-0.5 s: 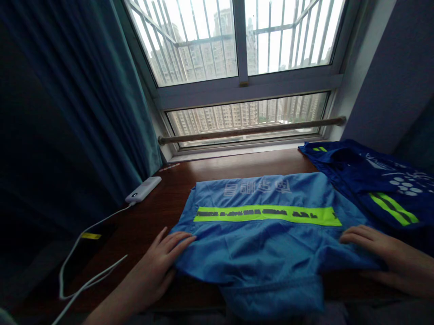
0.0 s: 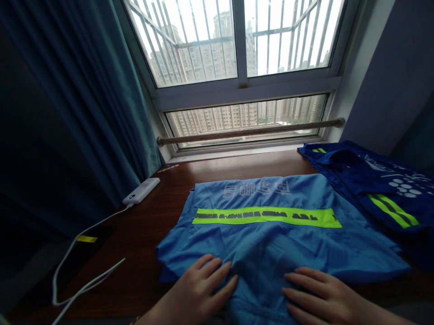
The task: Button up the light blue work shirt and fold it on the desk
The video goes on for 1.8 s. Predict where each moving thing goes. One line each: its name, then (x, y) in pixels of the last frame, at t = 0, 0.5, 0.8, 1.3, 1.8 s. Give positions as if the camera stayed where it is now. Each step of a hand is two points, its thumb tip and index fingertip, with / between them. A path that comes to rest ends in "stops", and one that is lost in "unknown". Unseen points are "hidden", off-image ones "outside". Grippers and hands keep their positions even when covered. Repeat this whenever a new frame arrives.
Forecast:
left hand: (223, 293)/(240, 283) (238, 225)/(245, 210) (252, 270)/(256, 233) (180, 261)/(182, 260) (168, 296)/(172, 284)
right hand: outside/(288, 316) (287, 217)/(282, 204) (287, 267)/(272, 232) (373, 268)/(356, 250) (378, 248)/(370, 241)

